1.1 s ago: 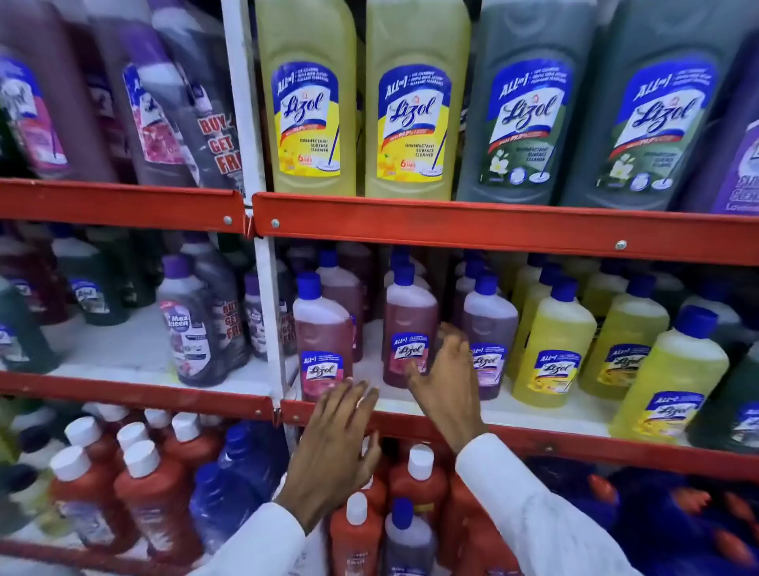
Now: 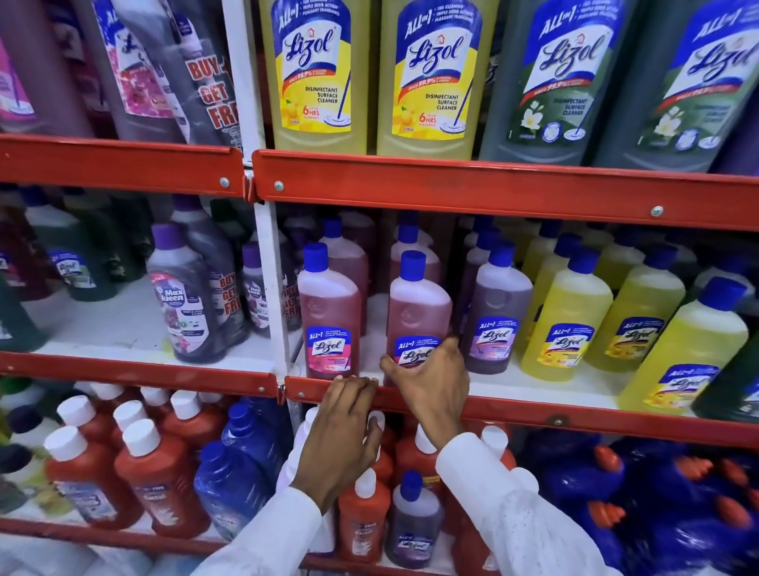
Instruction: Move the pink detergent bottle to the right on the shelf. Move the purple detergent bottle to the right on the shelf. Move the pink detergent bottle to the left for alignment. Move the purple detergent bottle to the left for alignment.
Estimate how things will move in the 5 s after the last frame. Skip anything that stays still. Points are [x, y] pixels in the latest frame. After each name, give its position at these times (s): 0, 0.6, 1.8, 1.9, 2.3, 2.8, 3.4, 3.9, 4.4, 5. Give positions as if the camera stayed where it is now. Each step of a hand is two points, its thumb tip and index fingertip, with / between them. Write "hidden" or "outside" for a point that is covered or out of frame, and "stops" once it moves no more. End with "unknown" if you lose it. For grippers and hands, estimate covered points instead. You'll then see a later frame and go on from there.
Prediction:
purple Lizol detergent bottle: [496, 311] [498, 309] [499, 333] stops
yellow Lizol detergent bottle: [568, 318] [568, 318] [568, 318] [570, 315] [579, 328] [589, 339] stops
left hand: [375, 417]/[375, 387] [378, 419]/[378, 386] [377, 418]/[378, 390] [378, 418]/[377, 390] [380, 417]/[378, 388] [379, 417]/[377, 388] [394, 385]/[387, 360] [400, 373]/[383, 355] [392, 377]/[381, 363] [469, 387]/[469, 364]
right hand: [382, 356]/[438, 346] [457, 342]/[519, 334] [535, 344]/[595, 344] [527, 338]/[596, 338] [533, 354]/[596, 352] [539, 364]/[608, 360] [443, 388]/[446, 354] [431, 397]/[435, 357] [438, 396]/[446, 358] [495, 400]/[509, 358]

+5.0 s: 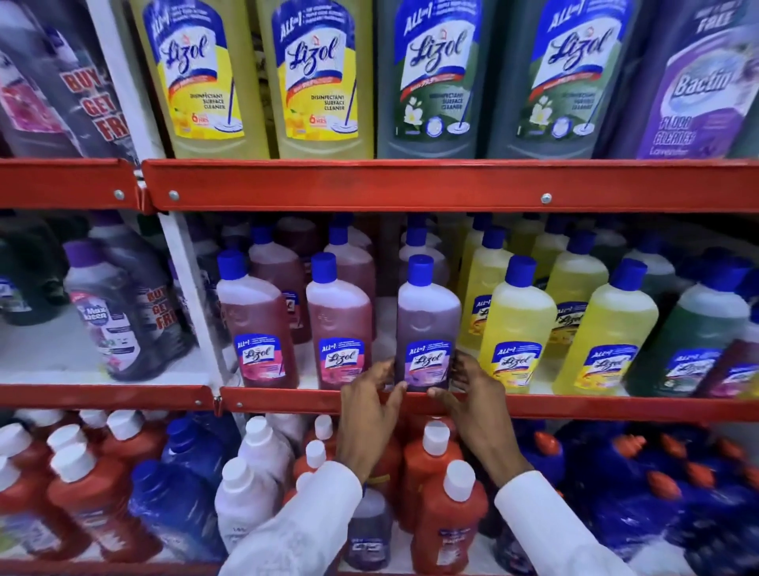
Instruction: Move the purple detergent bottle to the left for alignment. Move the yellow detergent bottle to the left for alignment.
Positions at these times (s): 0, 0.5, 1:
left hand: [402, 382]/[403, 360] [406, 386]/[406, 361] [494, 386]/[495, 359]
right hand: [431, 394]/[443, 351] [467, 389]/[478, 362] [517, 395]/[523, 354]

